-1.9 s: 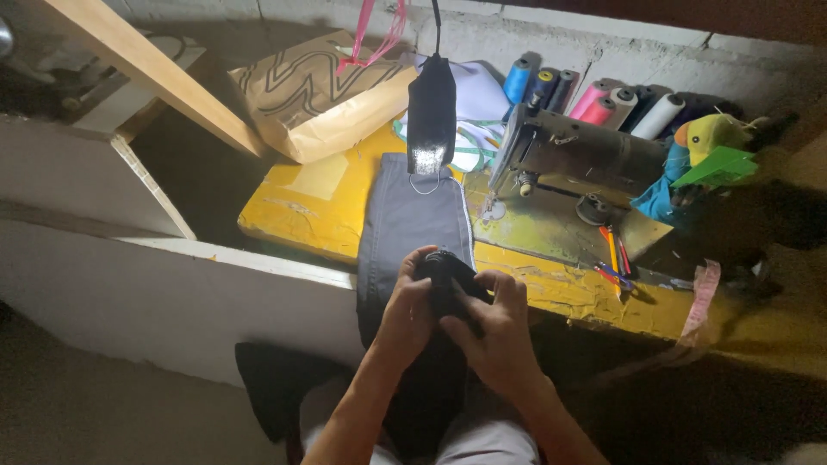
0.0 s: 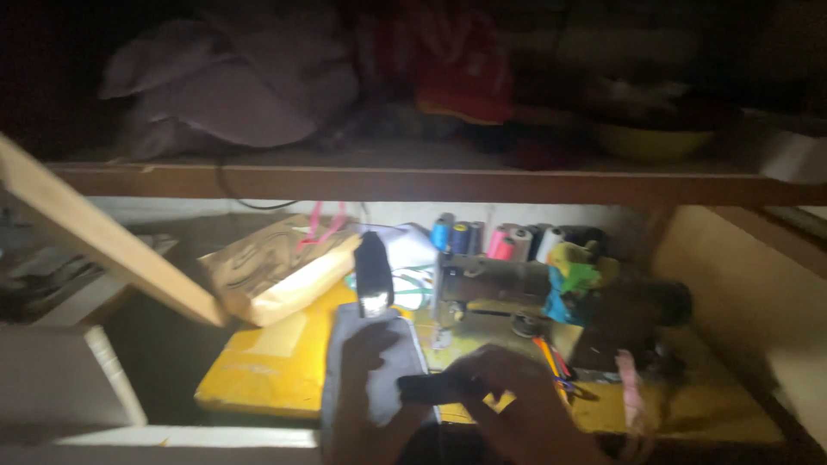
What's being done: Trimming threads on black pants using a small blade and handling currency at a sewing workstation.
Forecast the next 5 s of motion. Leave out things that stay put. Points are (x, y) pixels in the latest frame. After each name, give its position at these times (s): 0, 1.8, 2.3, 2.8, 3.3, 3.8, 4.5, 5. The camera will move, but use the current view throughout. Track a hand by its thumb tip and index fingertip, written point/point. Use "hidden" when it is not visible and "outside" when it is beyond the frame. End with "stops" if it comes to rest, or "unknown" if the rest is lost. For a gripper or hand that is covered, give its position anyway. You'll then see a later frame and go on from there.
black pants: (375, 375) (375, 375) (378, 405) (374, 411) (370, 395) (370, 403) (377, 398) (366, 386)
small thread snips: (570, 389) (570, 389) (570, 389) (554, 373) outside outside outside outside
right hand: (460, 387)/(456, 375) (530, 415)/(570, 436) (547, 389)/(544, 371) (555, 373)/(555, 373) outside outside outside outside/(431, 444)

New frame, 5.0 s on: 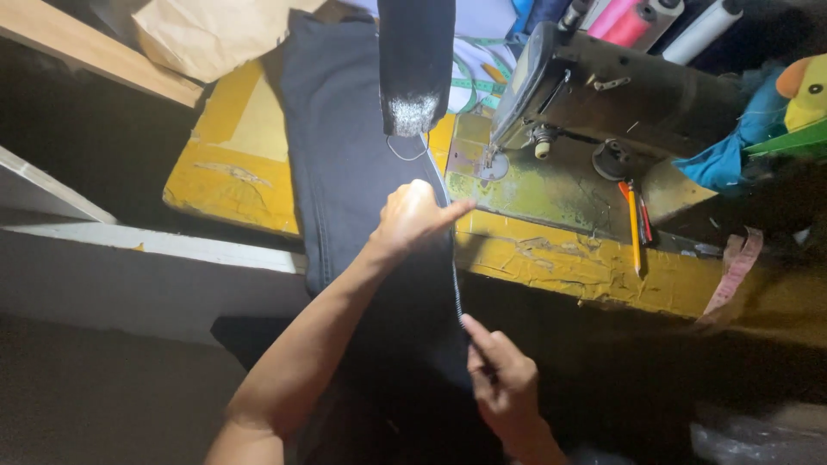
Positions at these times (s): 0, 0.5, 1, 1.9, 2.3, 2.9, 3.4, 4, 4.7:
black pants: (394, 278) (382, 279) (375, 287) (367, 257) (366, 250) (369, 252) (369, 257) (365, 258) (362, 267)
small thread snips: (488, 368) (442, 378) (435, 374) (461, 297) (453, 295) (440, 293) (432, 291) (433, 269) (434, 243)
left hand: (467, 195)/(427, 219) (420, 200)/(417, 219) (418, 203)/(418, 219) (423, 273)/(426, 278) (408, 245)/(416, 250) (360, 169)/(370, 172) (401, 191)/(387, 188) (390, 205)/(383, 190) (393, 211)/(386, 197)
right hand: (478, 348)/(467, 318) (451, 350)/(437, 326) (447, 347)/(430, 327) (434, 287)/(434, 288) (442, 341)/(446, 340) (454, 277)/(440, 263) (441, 285)/(429, 267) (480, 203)/(472, 222) (409, 245)/(420, 237)

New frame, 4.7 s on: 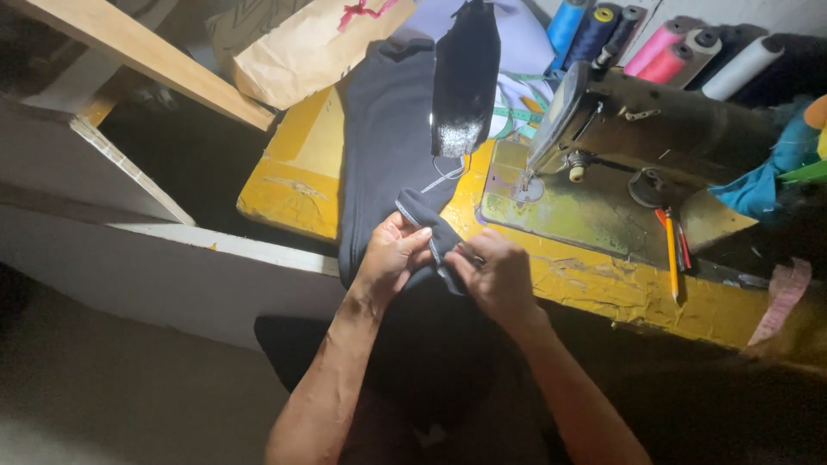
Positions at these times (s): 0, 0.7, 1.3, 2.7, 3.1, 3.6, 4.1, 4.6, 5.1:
black pants: (407, 274) (418, 265) (411, 247) (410, 243) (454, 282) (454, 298) stops
small thread snips: (473, 257) (476, 240) (480, 223) (549, 235) (568, 313) (541, 285) (530, 261) stops
left hand: (436, 226)/(431, 213) (451, 232)/(453, 237) (450, 243)/(458, 254) (463, 255)/(460, 269) (480, 227)/(480, 219) (493, 258)/(483, 217) stops
right hand: (450, 257)/(460, 251) (469, 242)/(470, 222) (459, 231)/(458, 233) (519, 239)/(524, 232) (544, 313)/(543, 334) (519, 280)/(518, 274) (514, 264)/(509, 258) stops

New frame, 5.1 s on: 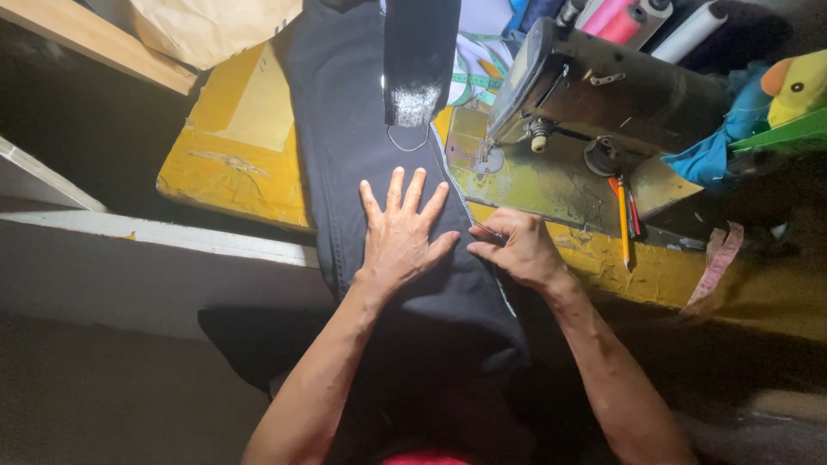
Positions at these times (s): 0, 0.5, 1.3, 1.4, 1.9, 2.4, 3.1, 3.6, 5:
black pants: (416, 278) (416, 278) (416, 278) (416, 278) (416, 278) (413, 281) (404, 280) stops
small thread snips: (495, 235) (475, 247) (488, 240) (492, 236) (498, 254) (504, 272) (486, 302) (468, 217) (451, 238)
left hand: (458, 236)/(446, 188) (457, 236)/(446, 188) (454, 232)/(446, 187) (451, 233)/(446, 187) (448, 234)/(440, 184) (449, 234)/(437, 184) (451, 232)/(441, 248) (438, 223)/(443, 235) (442, 225)/(445, 235)
right hand: (473, 245)/(471, 236) (476, 248)/(483, 246) (486, 240)/(487, 242) (483, 239)/(484, 243) (464, 224)/(458, 222) (480, 284)/(501, 279) (467, 292)/(462, 287) (453, 233)/(443, 231) (452, 249)/(458, 245)

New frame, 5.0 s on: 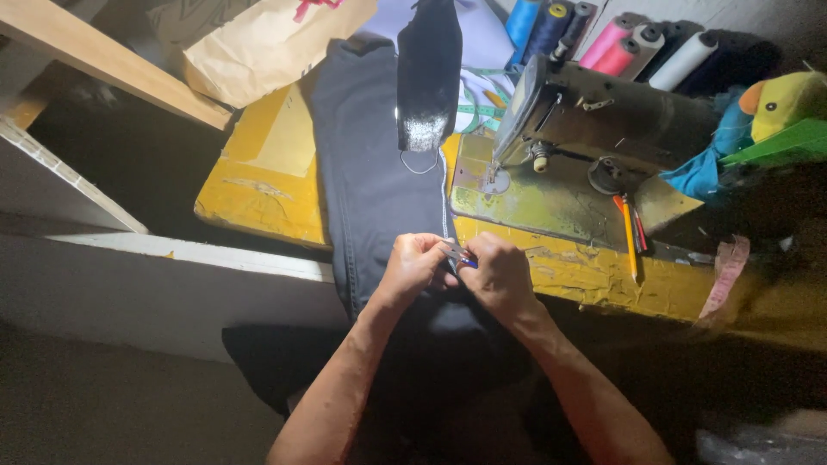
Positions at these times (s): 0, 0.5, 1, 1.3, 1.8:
small thread snips: (461, 256) (483, 252) (502, 231) (467, 237) (502, 198)
right hand: (462, 267)/(469, 262) (469, 254)/(471, 257) (487, 232)/(487, 232) (451, 246)/(452, 235) (487, 202)/(489, 211)

